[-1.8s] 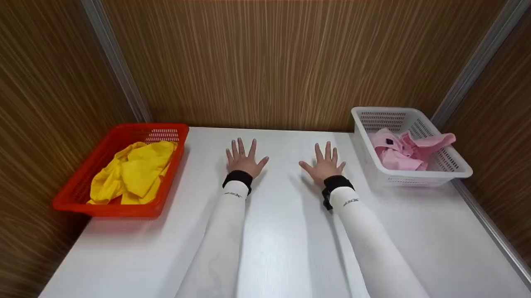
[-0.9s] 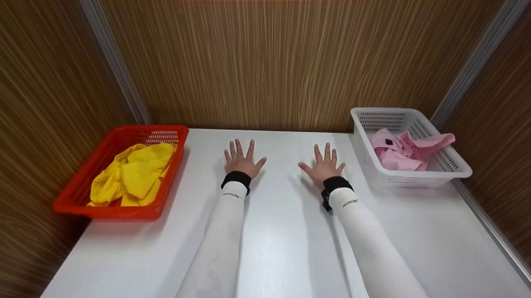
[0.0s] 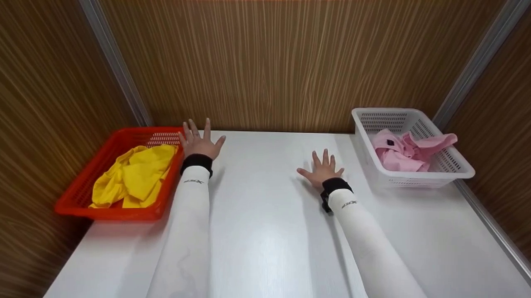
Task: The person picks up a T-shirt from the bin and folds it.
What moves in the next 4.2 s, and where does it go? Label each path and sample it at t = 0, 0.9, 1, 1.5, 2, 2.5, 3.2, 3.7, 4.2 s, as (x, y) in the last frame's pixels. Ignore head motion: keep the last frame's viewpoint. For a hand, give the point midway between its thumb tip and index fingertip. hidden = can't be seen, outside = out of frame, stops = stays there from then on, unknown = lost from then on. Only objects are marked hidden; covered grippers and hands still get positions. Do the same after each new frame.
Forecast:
yellow T-shirt: (135, 175) (135, 175) (135, 175) (135, 175) (133, 164) (142, 131) (165, 71) (215, 84) (245, 124)
left hand: (220, 126) (152, 141) (152, 144) (161, 164) (151, 168) (131, 139) (155, 86) (207, 102) (241, 136)

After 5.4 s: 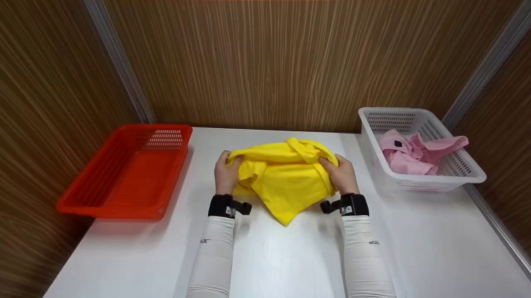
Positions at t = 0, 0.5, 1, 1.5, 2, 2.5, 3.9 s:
yellow T-shirt: (285, 176) (282, 181) (276, 171) (289, 173) (298, 182) (289, 177) (290, 169)
left hand: (247, 156) (239, 153) (255, 147) (270, 152) (289, 189) (256, 157) (233, 152)

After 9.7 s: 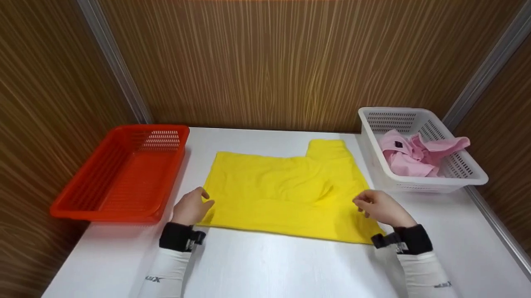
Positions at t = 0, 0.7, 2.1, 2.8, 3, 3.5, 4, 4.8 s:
yellow T-shirt: (289, 195) (289, 195) (289, 198) (289, 205) (290, 208) stops
left hand: (215, 200) (222, 197) (223, 153) (213, 169) (213, 180) (212, 171) (214, 186) (214, 185)
right hand: (358, 202) (342, 191) (353, 152) (372, 172) (364, 184) (369, 184) (365, 181) (358, 204)

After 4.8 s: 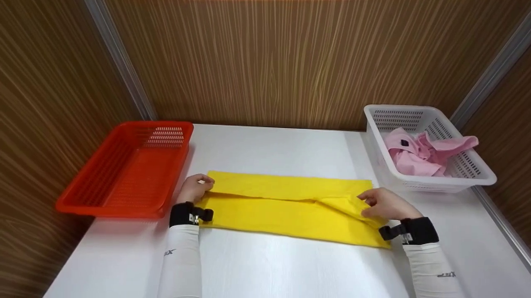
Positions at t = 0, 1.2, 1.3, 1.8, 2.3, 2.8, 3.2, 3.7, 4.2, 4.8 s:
yellow T-shirt: (290, 208) (289, 208) (288, 208) (289, 207) (289, 202) (287, 186) (298, 192) stops
left hand: (218, 181) (218, 187) (217, 187) (232, 181) (233, 184) (246, 192) (271, 211) (294, 220) (298, 221) (299, 249)
right hand: (362, 203) (346, 223) (344, 223) (340, 208) (335, 212) (330, 178) (332, 166) (322, 162) (322, 170) (322, 241)

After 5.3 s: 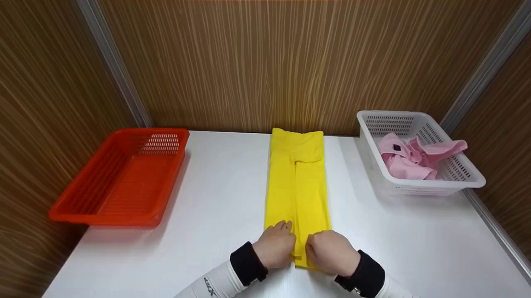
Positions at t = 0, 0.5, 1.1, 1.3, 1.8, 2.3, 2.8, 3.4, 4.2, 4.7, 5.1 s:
yellow T-shirt: (297, 195) (297, 192) (297, 189) (298, 189) (298, 199) (299, 195) (300, 186) (297, 178) stops
left hand: (295, 247) (296, 239) (291, 241) (294, 243) (303, 255) (300, 218) (298, 175) (286, 168) (265, 186) (275, 200) (273, 199)
right hand: (315, 247) (311, 250) (322, 239) (323, 242) (323, 258) (324, 223) (323, 179) (318, 174) (339, 198) (326, 215) (330, 213)

